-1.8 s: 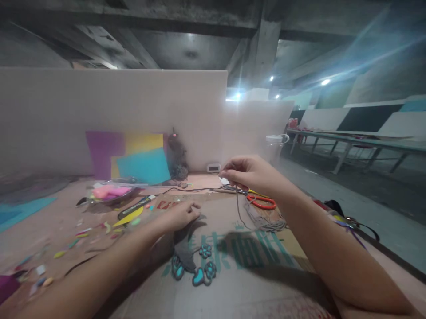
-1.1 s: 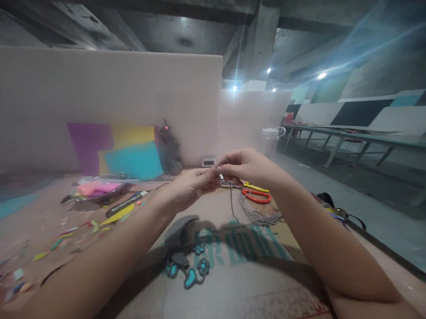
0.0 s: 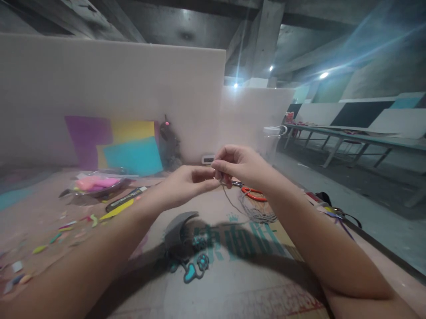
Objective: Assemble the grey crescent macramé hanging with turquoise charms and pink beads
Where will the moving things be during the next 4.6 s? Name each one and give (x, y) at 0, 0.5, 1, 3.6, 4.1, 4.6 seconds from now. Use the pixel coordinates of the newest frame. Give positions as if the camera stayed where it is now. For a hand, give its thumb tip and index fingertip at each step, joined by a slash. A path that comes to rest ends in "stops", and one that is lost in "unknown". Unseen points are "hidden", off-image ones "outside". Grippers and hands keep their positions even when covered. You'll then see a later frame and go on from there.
red and yellow scissors: (250, 191) (250, 191) hidden (251, 180) (249, 168) (254, 162)
length of grey cord: (223, 185) (225, 202) (221, 186) (206, 183) (208, 183) (205, 180)
left hand: (220, 182)/(223, 184) (229, 193)/(222, 200) (221, 177)/(217, 189) (205, 181)/(199, 186) stops
right hand: (211, 164)/(216, 168) (220, 158)/(220, 160) (216, 175)/(219, 189) (256, 183)/(244, 167) (250, 157)/(253, 158) (250, 154)/(250, 153)

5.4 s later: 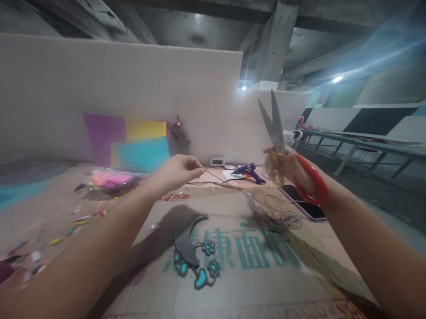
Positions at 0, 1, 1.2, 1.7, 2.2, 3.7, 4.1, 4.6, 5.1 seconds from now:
red and yellow scissors: (285, 159) (234, 202) (234, 203) (233, 202) (233, 203) (265, 200) (268, 195) stops
length of grey cord: (206, 171) (198, 165) (206, 171) (208, 175) (208, 175) (218, 195) (222, 205) (219, 198) (218, 196)
left hand: (206, 172)/(201, 176) (197, 165)/(195, 168) (205, 170)/(202, 174) (209, 172)/(205, 175) (209, 171)/(205, 175) (214, 197)/(214, 197) (220, 207)/(219, 209) (219, 190)/(216, 195) (211, 200)/(227, 194)
right hand: (281, 156)/(259, 156) (233, 188)/(224, 206) (232, 188)/(222, 203) (230, 190)/(221, 204) (232, 191)/(222, 204) (250, 186)/(251, 188) (220, 212)/(222, 217) (224, 209)/(227, 213) (225, 207)/(227, 213)

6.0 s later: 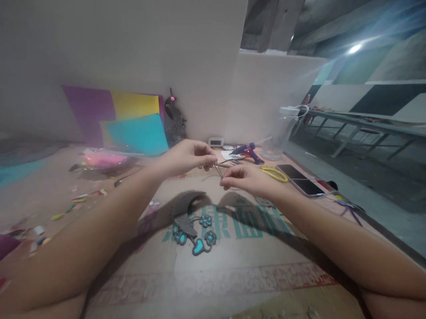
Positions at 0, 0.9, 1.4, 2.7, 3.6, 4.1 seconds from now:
grey crescent hanging with turquoise charms: (188, 226) (188, 226) (186, 223) (137, 157) (171, 179) (211, 207)
length of grey cord: (219, 171) (219, 182) (229, 166) (190, 186) (226, 157) (231, 175)
left hand: (218, 159)/(214, 163) (226, 167)/(223, 173) (193, 208)/(187, 197) (167, 132)/(168, 114) (186, 147)/(187, 155) (211, 185)/(206, 173)
right hand: (220, 183)/(223, 188) (216, 184)/(219, 189) (222, 166)/(233, 176) (186, 194)/(195, 200) (220, 164)/(225, 171) (227, 178)/(235, 185)

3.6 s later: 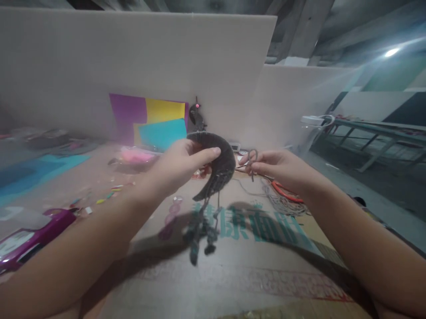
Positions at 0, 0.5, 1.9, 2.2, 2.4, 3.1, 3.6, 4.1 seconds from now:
grey crescent hanging with turquoise charms: (220, 175) (230, 209) (239, 228) stops
length of grey cord: (252, 162) (254, 180) (230, 180) (226, 185) (223, 187) (221, 185) (220, 185) (224, 192)
left hand: (222, 151)/(220, 158) (230, 188)/(224, 176) (225, 173)/(222, 180) (228, 178)/(224, 184) (224, 178)/(221, 182) (221, 191)/(219, 190) (221, 196)/(222, 197) (221, 197)/(226, 196)
right hand: (246, 168)/(249, 175) (250, 182)/(256, 189) (229, 179)/(235, 186) (223, 185)/(226, 191) (220, 187)/(222, 192) (221, 188)/(222, 193) (221, 186)/(221, 190) (231, 194)/(226, 195)

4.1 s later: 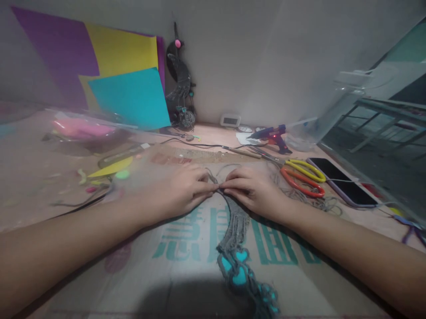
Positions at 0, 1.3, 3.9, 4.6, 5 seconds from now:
blue hot glue gun: (271, 135) (271, 135) (263, 169) (260, 172) (260, 173)
length of grey cord: (217, 184) (218, 187) (207, 191) stops
left hand: (212, 193)/(220, 190) (216, 181)/(217, 184) (207, 180)/(209, 188) stops
right hand: (227, 189)/(221, 189) (227, 192)/(221, 194) (253, 181)/(258, 180) (246, 185)/(249, 184) (246, 186)/(248, 183)

